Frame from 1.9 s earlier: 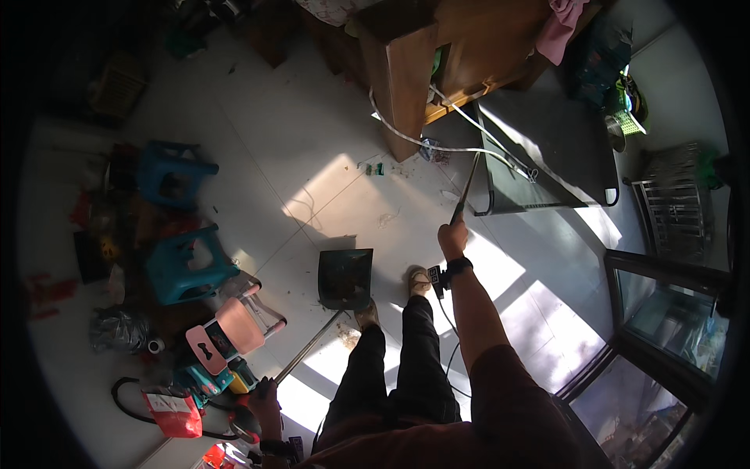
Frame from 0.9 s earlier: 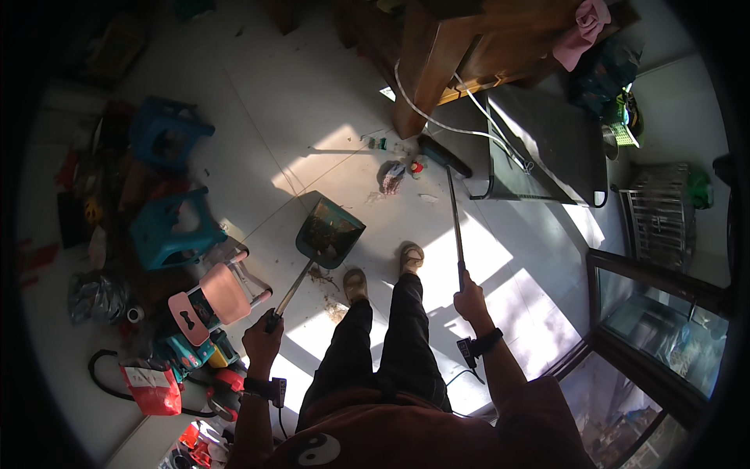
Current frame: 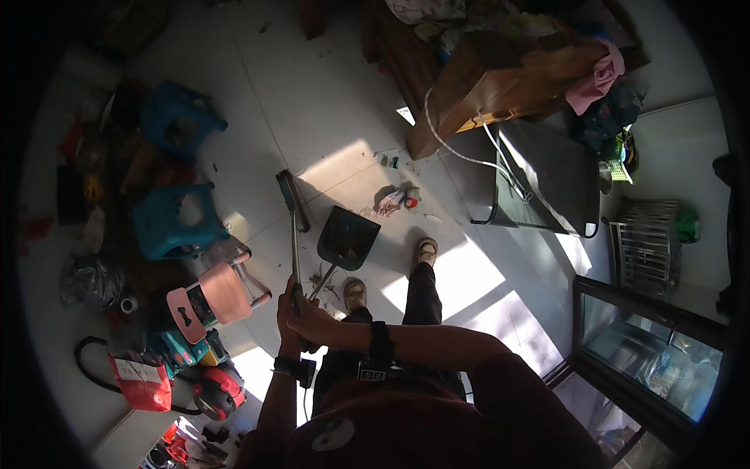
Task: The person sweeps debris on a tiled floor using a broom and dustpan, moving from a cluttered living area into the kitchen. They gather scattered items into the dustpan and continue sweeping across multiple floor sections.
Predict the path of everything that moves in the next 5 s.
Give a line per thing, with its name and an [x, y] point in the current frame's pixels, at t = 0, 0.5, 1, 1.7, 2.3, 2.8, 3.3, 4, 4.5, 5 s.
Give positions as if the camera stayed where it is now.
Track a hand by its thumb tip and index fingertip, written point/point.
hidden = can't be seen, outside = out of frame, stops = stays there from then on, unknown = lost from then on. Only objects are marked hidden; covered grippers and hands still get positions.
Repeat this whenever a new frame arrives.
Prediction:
long-handled broom: [293, 202] [335, 267] [320, 258] [342, 242] [324, 273] [327, 241] [318, 243] [321, 239] [319, 246] [319, 251]
dark green long-handled dustpan: [348, 238] [356, 220] [348, 232] [374, 209] [373, 245] [365, 244] [364, 242] [365, 238] [363, 244] [370, 250]
small red and green toy: [411, 199] [411, 199] [409, 215] [446, 256] [538, 176] stops
gray cap with patterned brim: [390, 200] [390, 200] [390, 200] [390, 200] [390, 200] [390, 200] [390, 200] [425, 230] [431, 224] [476, 194]
left hand: [306, 301]/[293, 281] [275, 339]/[269, 333] [269, 346]/[250, 340] [307, 301]/[303, 295] [354, 335]/[347, 312] [320, 356]/[314, 353] [307, 360]/[300, 363] [317, 352]/[315, 351] [325, 330]/[321, 326] [325, 323]/[322, 323]
right hand: [284, 320]/[293, 298] [430, 221]/[432, 211] [408, 212]/[413, 204] [449, 245]/[446, 247] [347, 341]/[349, 345] [435, 259]/[436, 252] [406, 225]/[402, 216] [449, 230]/[447, 235] [455, 249]/[451, 235] [504, 199]/[501, 176]

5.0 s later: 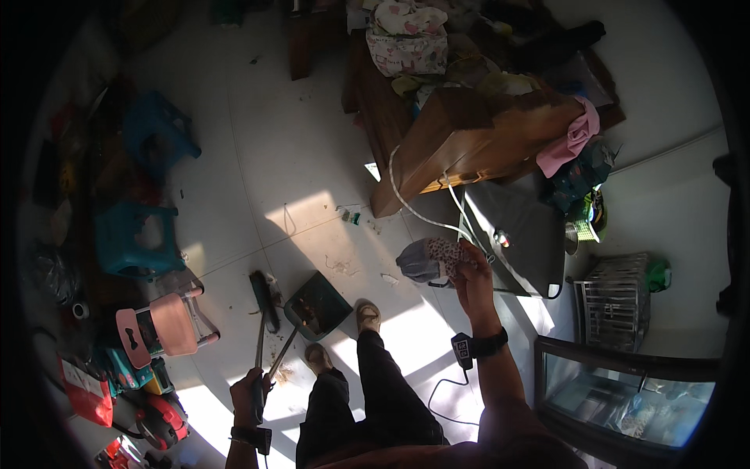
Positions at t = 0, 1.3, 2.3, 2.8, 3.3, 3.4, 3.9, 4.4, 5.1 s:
long-handled broom: [265, 301] [273, 336] [399, 312] [315, 312] [314, 223] [298, 220] [340, 156] [335, 120] [326, 103]
dark green long-handled dustpan: [318, 307] [310, 328] [269, 359] [228, 362] [232, 350] [232, 342] [238, 283] [256, 274] [252, 284]
gray cap with patterned brim: [430, 260] [485, 109] stops
small green and clear wrapper: [350, 216] [350, 216] [350, 216] [350, 216] [339, 220] [325, 228] [306, 239] stops
left hand: [265, 375]/[262, 375] [318, 391]/[307, 368] [247, 429]/[238, 421] [233, 441]/[227, 437] [241, 439]/[235, 436] [241, 434]/[234, 432] [231, 410]/[226, 410] [248, 407]/[239, 407] [250, 412]/[242, 413]
right hand: [460, 267]/[459, 242] [304, 395]/[307, 394] [468, 394]/[469, 391] [385, 374]/[391, 372] [340, 287]/[345, 288] [338, 296]/[344, 295] [313, 177]/[311, 178] [319, 199]/[331, 186] [370, 198]/[369, 183]

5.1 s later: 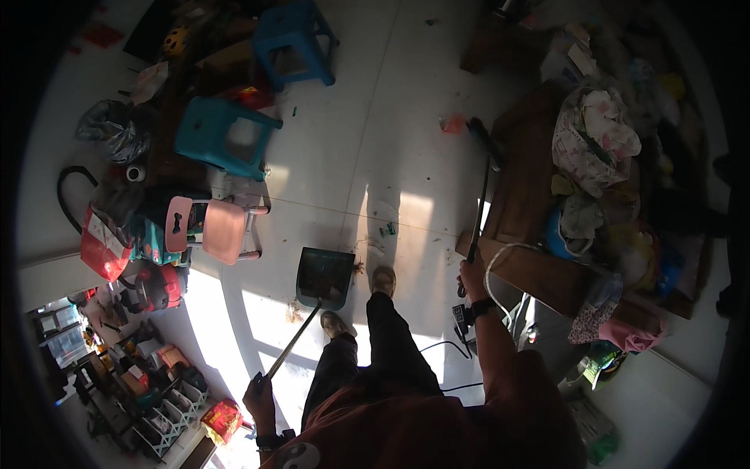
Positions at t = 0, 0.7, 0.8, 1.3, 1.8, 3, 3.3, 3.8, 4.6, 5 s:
long-handled broom: [486, 145] [376, 221] [367, 234] [272, 386] [265, 392] [248, 339] [293, 279] [316, 390] [321, 241] [212, 264]
dark green long-handled dustpan: [325, 278] [310, 303] [300, 313] [268, 419] [311, 455] [325, 429] [338, 429] [323, 435] [282, 375] [235, 304]
left hand: [266, 379]/[259, 374] [270, 391]/[263, 386] [271, 405]/[266, 401] outside outside outside outside outside [332, 446]/[334, 444] [249, 362]/[231, 361]
right hand: [465, 264]/[473, 247] [440, 342]/[440, 317] [442, 350]/[437, 331] [400, 404]/[394, 399] [305, 368]/[309, 370] [309, 311]/[315, 315] [393, 249]/[401, 254] [385, 352]/[388, 351] [420, 213]/[426, 214] [240, 303]/[250, 304]

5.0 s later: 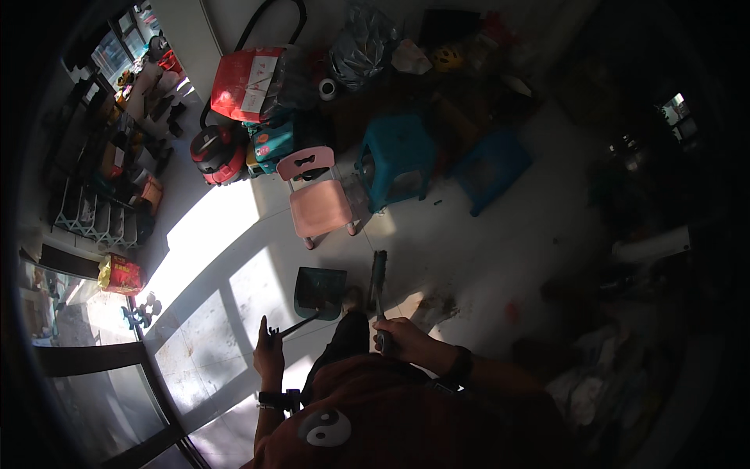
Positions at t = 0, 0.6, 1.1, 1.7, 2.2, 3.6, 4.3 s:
long-handled broom: [379, 279] [343, 220] [344, 216] [343, 222] [336, 221] [379, 191] [369, 193]
dark green long-handled dustpan: [320, 293] [320, 236] [348, 234] [355, 238] [347, 239] [389, 208] [377, 214]
teal plastic stool: [397, 159] [397, 159] [397, 159] [406, 176] [526, 177] [511, 176] [511, 176]
left hand: [278, 335]/[261, 316] [301, 272]/[297, 266] [295, 265]/[289, 275] [284, 264]/[287, 273] [266, 252]/[266, 260] [373, 233]/[358, 240] [364, 252]/[352, 260]
right hand: [372, 325]/[374, 330] [323, 228]/[320, 242] [416, 178]/[414, 194] [450, 180]/[438, 180] [583, 205]/[577, 202] [531, 173]/[528, 178] [493, 159]/[494, 166]

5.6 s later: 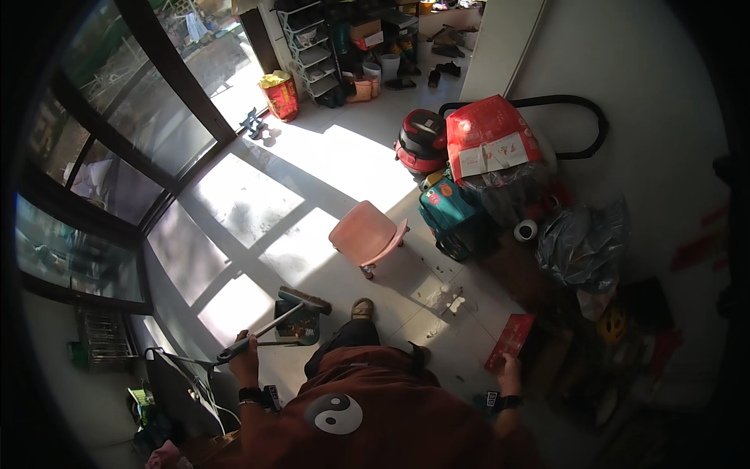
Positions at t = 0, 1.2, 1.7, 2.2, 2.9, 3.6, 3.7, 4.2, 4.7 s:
long-handled broom: [305, 300] [367, 249] [443, 251] [452, 293] [460, 324] [461, 372] [457, 375] [454, 262] [443, 313]
dark green long-handled dustpan: [298, 324] [338, 251] [386, 259] [386, 240] [411, 271] [409, 275] [406, 270] [385, 263] [388, 266]
clear plastic packaging: [441, 294] [441, 294] [441, 294] [450, 318] [474, 364] [436, 390] [432, 393] [419, 401] [419, 401]
left hand: [253, 338]/[246, 332] [312, 300]/[322, 285] [311, 253]/[314, 241] [333, 228]/[338, 223] [356, 229]/[360, 226] [360, 227]/[365, 225] [353, 223]/[358, 221] [339, 221]/[341, 219] [349, 216]/[352, 214]
right hand: [505, 352]/[501, 350] [305, 285]/[301, 295] [418, 315]/[415, 319] [403, 378]/[400, 375] [388, 383]/[386, 383] [381, 409]/[370, 410] [373, 410]/[366, 411] [390, 310]/[385, 312] [352, 364]/[350, 364]

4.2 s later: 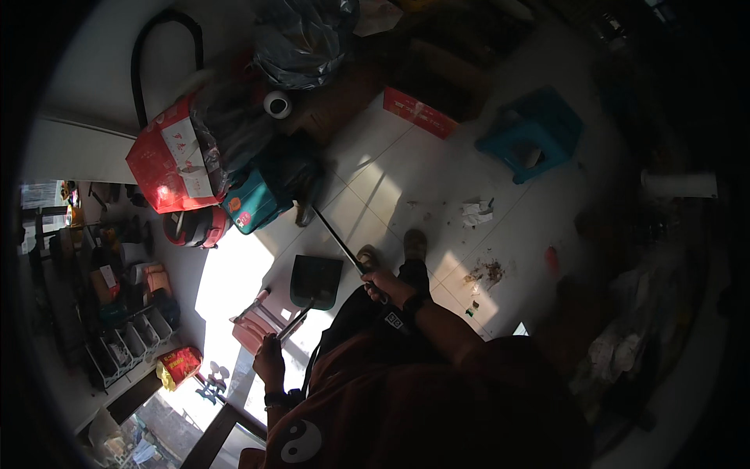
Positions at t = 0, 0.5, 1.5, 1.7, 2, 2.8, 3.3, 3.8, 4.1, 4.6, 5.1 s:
long-handled broom: [309, 202] [370, 213] [490, 171] [504, 165] [491, 205] [461, 235] [532, 222] [530, 257] [535, 275] [554, 302] [521, 281]
dark green long-handled dustpan: [315, 283] [318, 278] [389, 252] [407, 248] [407, 253] [400, 254] [468, 253] [492, 258] [484, 268] [510, 283] [521, 295]
clear plastic packaging: [477, 212] [477, 212] [477, 212] [477, 212] [490, 216] [558, 304] [558, 304] [558, 304] [558, 304] [558, 304] hidden
left hand: [276, 340]/[273, 336] [268, 330]/[266, 325] [306, 306]/[301, 300] [315, 308]/[309, 302] [320, 303]/[315, 296] [336, 301]/[334, 291] [396, 275]/[399, 264] [429, 262]/[453, 239] [446, 259]/[456, 249] [486, 279]/[492, 272] [503, 289]/[507, 282]
right hand: [367, 277]/[371, 281] [431, 320]/[431, 321] [505, 285]/[505, 291] [507, 251]/[507, 259] [492, 316]/[491, 318] [496, 334]/[491, 325] [526, 328]/[524, 324] [488, 342]/[486, 347] [492, 372]/[492, 368] [511, 360]/[510, 357] [463, 378]/[469, 366]

